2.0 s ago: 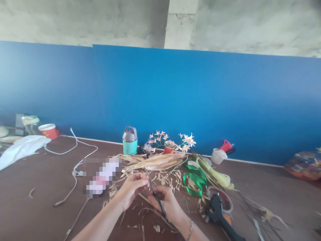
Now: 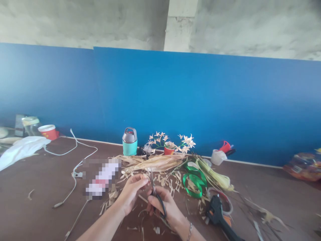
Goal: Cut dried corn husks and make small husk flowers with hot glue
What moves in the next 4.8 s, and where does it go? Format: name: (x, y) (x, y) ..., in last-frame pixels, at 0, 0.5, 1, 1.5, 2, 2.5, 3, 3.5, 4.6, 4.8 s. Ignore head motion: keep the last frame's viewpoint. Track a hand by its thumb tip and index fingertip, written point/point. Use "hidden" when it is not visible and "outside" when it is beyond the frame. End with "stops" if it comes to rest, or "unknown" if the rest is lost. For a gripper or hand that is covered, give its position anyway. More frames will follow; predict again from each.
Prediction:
black-handled scissors: (156, 194) (156, 195) (156, 195) (156, 195) (155, 195) (156, 195) (156, 197) (185, 183) (185, 188) (185, 188)
small dried corn husk piece: (148, 177) (147, 177) (147, 177) (147, 177) (146, 177) (146, 177) (146, 177) (147, 184) (159, 187) (158, 187)
left hand: (149, 180)/(146, 184) (150, 181)/(145, 185) (150, 182)/(146, 185) (149, 182)/(146, 186) (149, 182)/(145, 184) (149, 181)/(145, 185) (149, 182)/(144, 185) (150, 183)/(147, 180) (156, 190)/(156, 193) (155, 190)/(155, 196)
right hand: (148, 198)/(148, 197) (147, 199)/(148, 198) (148, 200)/(148, 199) (148, 200)/(148, 200) (147, 198)/(149, 201) (146, 198)/(150, 202) (145, 199)/(149, 200) (183, 185)/(186, 185) (163, 187)/(162, 191) (165, 186)/(162, 188)

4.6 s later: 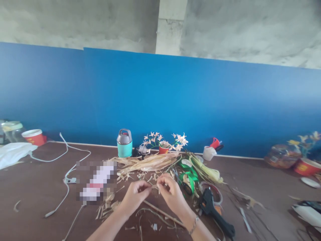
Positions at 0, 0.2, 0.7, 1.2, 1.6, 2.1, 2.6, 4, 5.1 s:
small dried corn husk piece: (154, 185) (154, 185) (144, 173) (148, 182) (148, 185) (147, 177) (147, 183) (146, 183) (148, 187)
thin wooden stick: (165, 214) (165, 214) (155, 197) (158, 192) (161, 195) (170, 184) (162, 194) (161, 194) (193, 203)
left hand: (152, 189)/(152, 191) (151, 188)/(152, 194) (144, 177)/(145, 181) (148, 184)/(151, 187) (148, 185)/(149, 190) (146, 181)/(146, 188) (147, 184)/(147, 191) (146, 184)/(146, 192) (142, 190)/(145, 194)
right hand: (159, 184)/(158, 188) (160, 184)/(157, 186) (160, 202)/(153, 197) (153, 187)/(153, 173) (154, 191)/(146, 183) (167, 182)/(163, 168) (156, 194)/(146, 182) (165, 197)/(153, 178) (174, 190)/(170, 190)

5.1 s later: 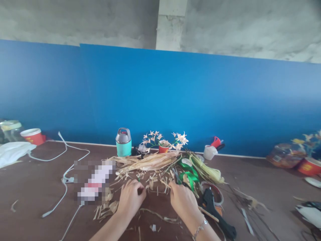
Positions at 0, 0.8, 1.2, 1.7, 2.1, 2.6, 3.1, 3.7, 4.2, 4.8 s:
small dried corn husk piece: (147, 187) (146, 187) (148, 185) (147, 185) (148, 184) (151, 180) (154, 182) (154, 187) (152, 193) (154, 193)
thin wooden stick: (193, 204) (184, 199) (183, 198) (178, 201) (162, 211) stops
left hand: (142, 189)/(144, 194) (139, 191)/(144, 187) (140, 191)/(145, 189) (138, 192)/(144, 188) (140, 191)/(146, 189) (146, 184)/(148, 183) (150, 185)/(151, 185) (153, 186)/(155, 192) (154, 197)/(154, 207) (150, 195)/(152, 198)
right hand: (174, 190)/(170, 190) (169, 192)/(163, 193) (170, 191)/(165, 191) (167, 200)/(164, 199) (167, 194)/(163, 189) (166, 187)/(163, 190) (161, 186)/(159, 190) (160, 191)/(156, 194) (158, 201)/(155, 202) (157, 191)/(159, 193)

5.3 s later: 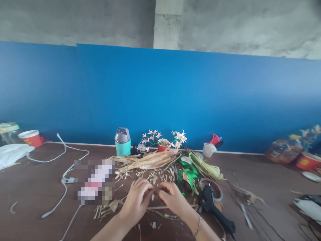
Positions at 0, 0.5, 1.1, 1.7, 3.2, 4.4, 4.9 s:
left hand: (151, 190)/(154, 194) (153, 191)/(154, 192) (151, 185)/(149, 195) (151, 187)/(149, 196) (152, 185)/(154, 187) (156, 187)/(157, 197) (156, 190)/(156, 199)
right hand: (159, 194)/(159, 200) (156, 189)/(158, 195) (167, 183)/(165, 174) (160, 189)/(156, 189) (156, 190)/(155, 195) (158, 188)/(156, 190) (159, 186)/(159, 192)

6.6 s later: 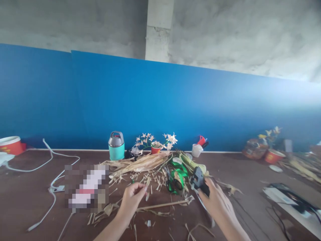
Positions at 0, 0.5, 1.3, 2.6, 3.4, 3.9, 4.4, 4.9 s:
black hot glue gun: (200, 183) (159, 190) (158, 192) (158, 192) (158, 193) (158, 193) (161, 189) (164, 185)
right hand: (202, 189)/(201, 180) (155, 193)/(156, 195) (154, 195)/(155, 197) (154, 196)/(156, 199) (155, 196)/(158, 201) (157, 196)/(158, 202) unknown

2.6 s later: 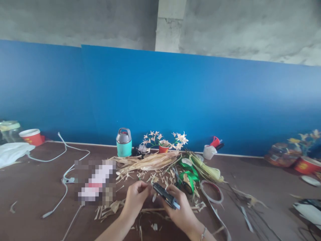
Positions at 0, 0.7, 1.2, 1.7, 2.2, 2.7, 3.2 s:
black hot glue gun: (166, 195) (165, 196) (165, 196) (169, 193) (173, 189) stops

